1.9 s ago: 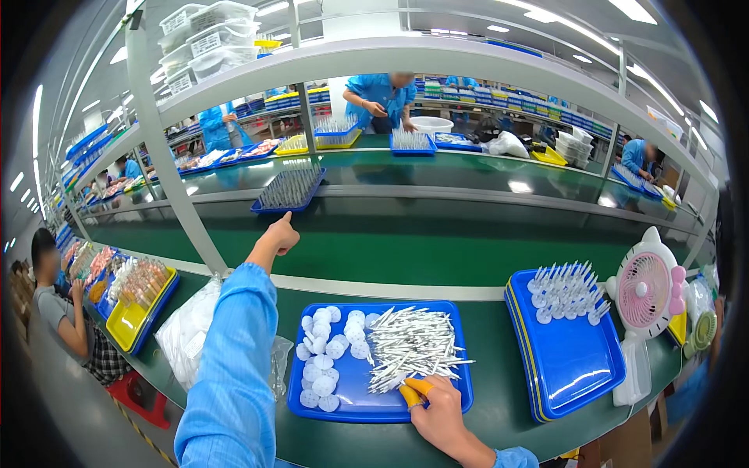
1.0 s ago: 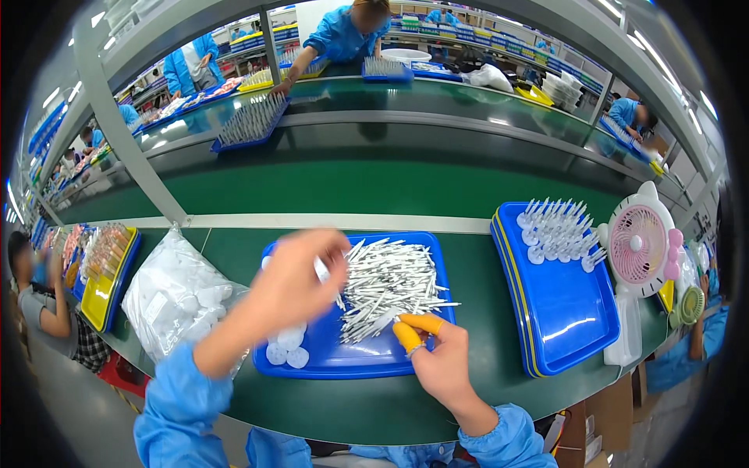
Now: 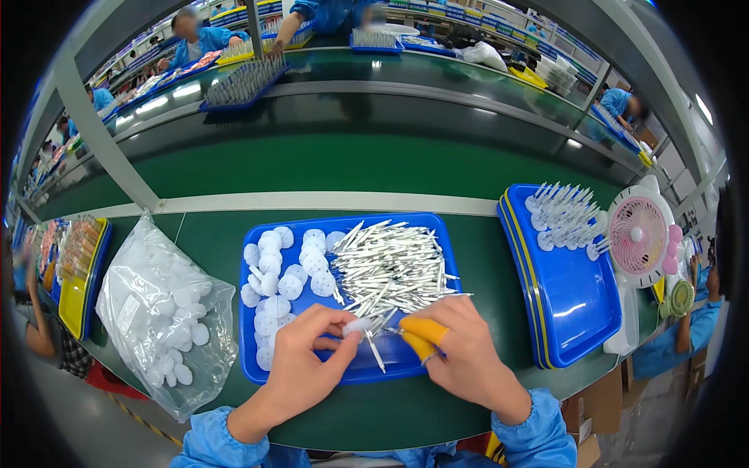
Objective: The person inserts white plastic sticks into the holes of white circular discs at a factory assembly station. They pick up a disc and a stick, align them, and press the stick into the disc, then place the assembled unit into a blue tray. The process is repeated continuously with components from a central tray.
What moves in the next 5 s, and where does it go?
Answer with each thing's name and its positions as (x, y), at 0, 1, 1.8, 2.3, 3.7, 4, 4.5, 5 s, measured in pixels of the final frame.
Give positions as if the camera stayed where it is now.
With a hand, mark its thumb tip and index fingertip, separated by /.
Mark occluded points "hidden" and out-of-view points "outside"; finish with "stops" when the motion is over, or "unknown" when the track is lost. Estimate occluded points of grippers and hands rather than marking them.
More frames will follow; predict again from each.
white perforated disc: (357, 326) (365, 341) (335, 316) (360, 338) (353, 330) (358, 334) (363, 341) (365, 338)
small bunch of white sticks: (394, 331) (373, 347) (402, 339) (374, 344) (422, 324) (420, 324) (373, 351) (372, 346)
left hand: (355, 337)/(355, 323) (364, 352)/(360, 338) (336, 325)/(335, 315) (360, 348)/(363, 333) (353, 341)/(351, 330) (358, 342)/(351, 335) (358, 351)/(354, 339) (363, 353)/(357, 339)
right hand: (421, 352)/(409, 331) (394, 375)/(389, 359) (420, 358)/(413, 340) (408, 375)/(395, 355) (438, 340)/(431, 327) (439, 347)/(433, 332) (406, 373)/(380, 350) (401, 371)/(379, 343)

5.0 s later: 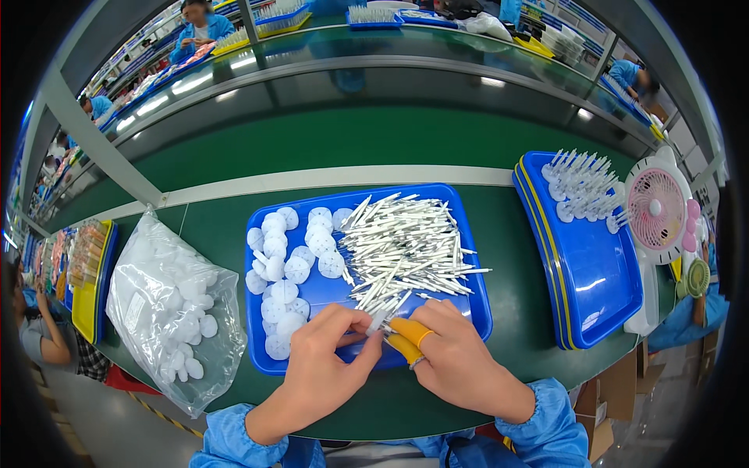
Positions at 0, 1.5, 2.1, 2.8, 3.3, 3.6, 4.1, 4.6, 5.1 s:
white perforated disc: (378, 321) (379, 322) (382, 324) (386, 330) (385, 328) (392, 337) (391, 337) stops
left hand: (376, 336)/(369, 322) (381, 347)/(371, 301) (384, 348)/(373, 302) (386, 354)/(378, 308) (385, 351)/(376, 303) (392, 359)/(387, 309) (393, 359)/(388, 310) (393, 354)/(384, 303) (392, 354)/(384, 301)
right hand: (418, 354)/(393, 325) (427, 366)/(400, 330) (427, 366)/(401, 329) (431, 362)/(404, 333) (433, 361)/(408, 330) (430, 360)/(402, 329) (432, 360)/(403, 335) (430, 365)/(399, 337) (429, 367)/(397, 339)

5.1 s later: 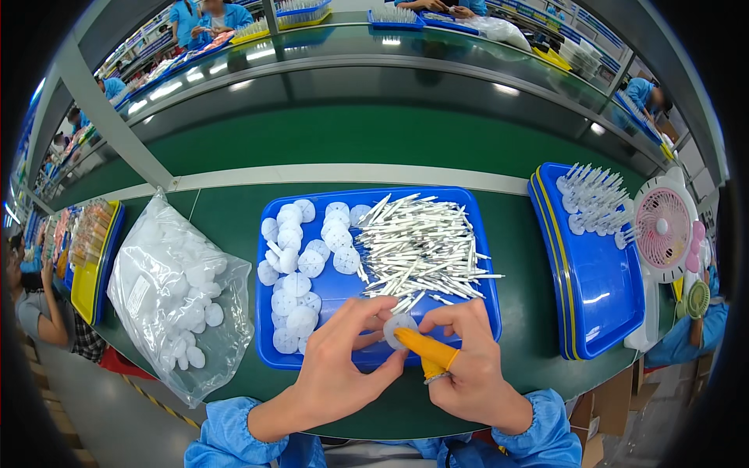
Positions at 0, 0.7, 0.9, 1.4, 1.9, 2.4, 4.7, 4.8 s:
white perforated disc: (399, 331) (399, 326) (393, 319) (432, 323) (580, 266) (611, 237) hidden hidden
white perforated disc: (310, 263) (310, 263) (310, 263) (310, 263) (310, 259) (299, 266) (401, 312) (393, 316)
left hand: (401, 354)/(397, 300) (398, 350)/(392, 297) (398, 351)/(386, 289) (310, 268)/(304, 236) (303, 272)/(300, 245) (297, 270)/(294, 250) (403, 332)/(396, 317) (386, 334)/(385, 314)
right hand: (436, 368)/(408, 339) (435, 368)/(409, 346) (450, 345)/(442, 330) (430, 339)/(435, 317) (597, 273)/(599, 257) (623, 228)/(628, 224) (426, 337)/(421, 320) (414, 350)/(407, 327)

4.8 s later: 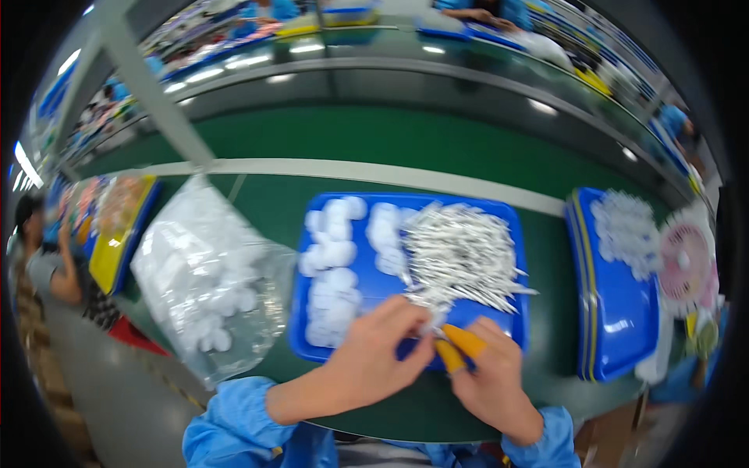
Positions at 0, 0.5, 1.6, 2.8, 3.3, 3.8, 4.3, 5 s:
white perforated disc: (435, 322) (425, 330) (422, 320) (388, 288) (421, 322) (421, 322) (421, 320) (422, 334)
left hand: (424, 339)/(426, 320) (415, 344)/(421, 329) (417, 333)/(417, 318) (386, 294)/(383, 286) (418, 332)/(421, 317) (418, 332)/(422, 316) (418, 331)/(420, 316) (417, 350)/(419, 330)
right hand: (447, 358)/(445, 334) (444, 362)/(434, 336) (458, 363)/(449, 334) (452, 342)/(447, 334) (459, 367)/(448, 330) (459, 372)/(450, 341) (460, 369)/(449, 338) (441, 364)/(432, 338)

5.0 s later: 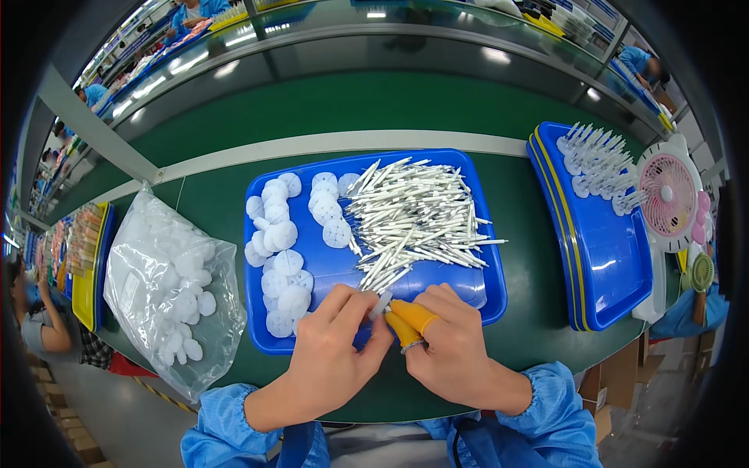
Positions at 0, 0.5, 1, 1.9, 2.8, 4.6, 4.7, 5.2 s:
white perforated disc: (380, 305) (338, 266) (375, 294) (377, 303) (383, 292) (393, 306) stops
small bunch of white sticks: (387, 310) (400, 297) (387, 310) (388, 307) hidden hidden hidden hidden
left hand: (380, 322)/(377, 302) (335, 274)/(331, 263) (371, 304)/(370, 289) (376, 318)/(372, 301) (385, 321)/(376, 267) (394, 335)/(391, 272) stops
right hand: (410, 333)/(392, 308) (421, 304)/(415, 296) (428, 347)/(407, 319) (419, 333)/(397, 309) (441, 339)/(407, 305) (439, 339)/(407, 306) (435, 341)/(400, 312) (442, 341)/(410, 307)

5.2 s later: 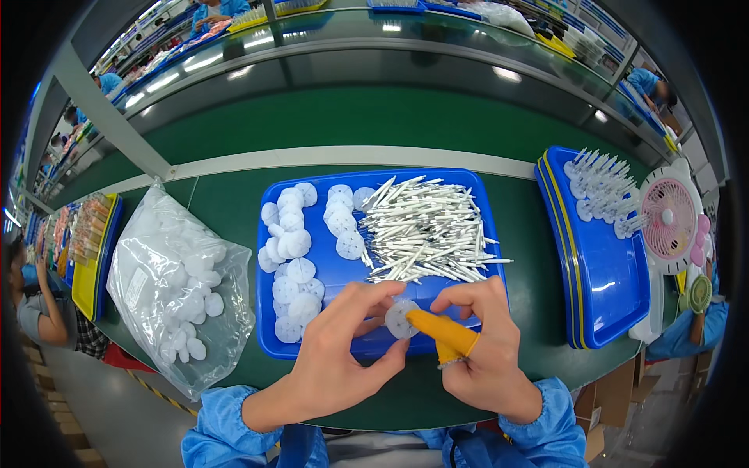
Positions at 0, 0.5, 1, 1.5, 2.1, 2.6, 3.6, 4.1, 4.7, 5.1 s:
white perforated disc: (403, 318) (402, 313) (401, 312) (405, 317) (603, 243) (615, 227) hidden hidden hidden hidden
white perforated disc: hidden hidden hidden hidden hidden hidden (342, 254) (389, 304) (384, 301) (386, 310)
left hand: (403, 345)/(404, 285) (400, 341)/(399, 280) (399, 342)/(401, 281) (403, 346)/(403, 282) (388, 344)/(395, 302) (330, 275)/(325, 250) (340, 270)/(336, 261) (389, 312)/(393, 293) (383, 313)/(382, 297) (387, 322)/(383, 306)
right hand: (446, 353)/(419, 319) (437, 364)/(413, 338) (434, 363)/(419, 350) (447, 346)/(431, 314) (620, 245)/(617, 235) (611, 238)/(618, 228) (429, 336)/(413, 308) (431, 354)/(419, 316) (432, 348)/(424, 317) (421, 356)/(414, 328)

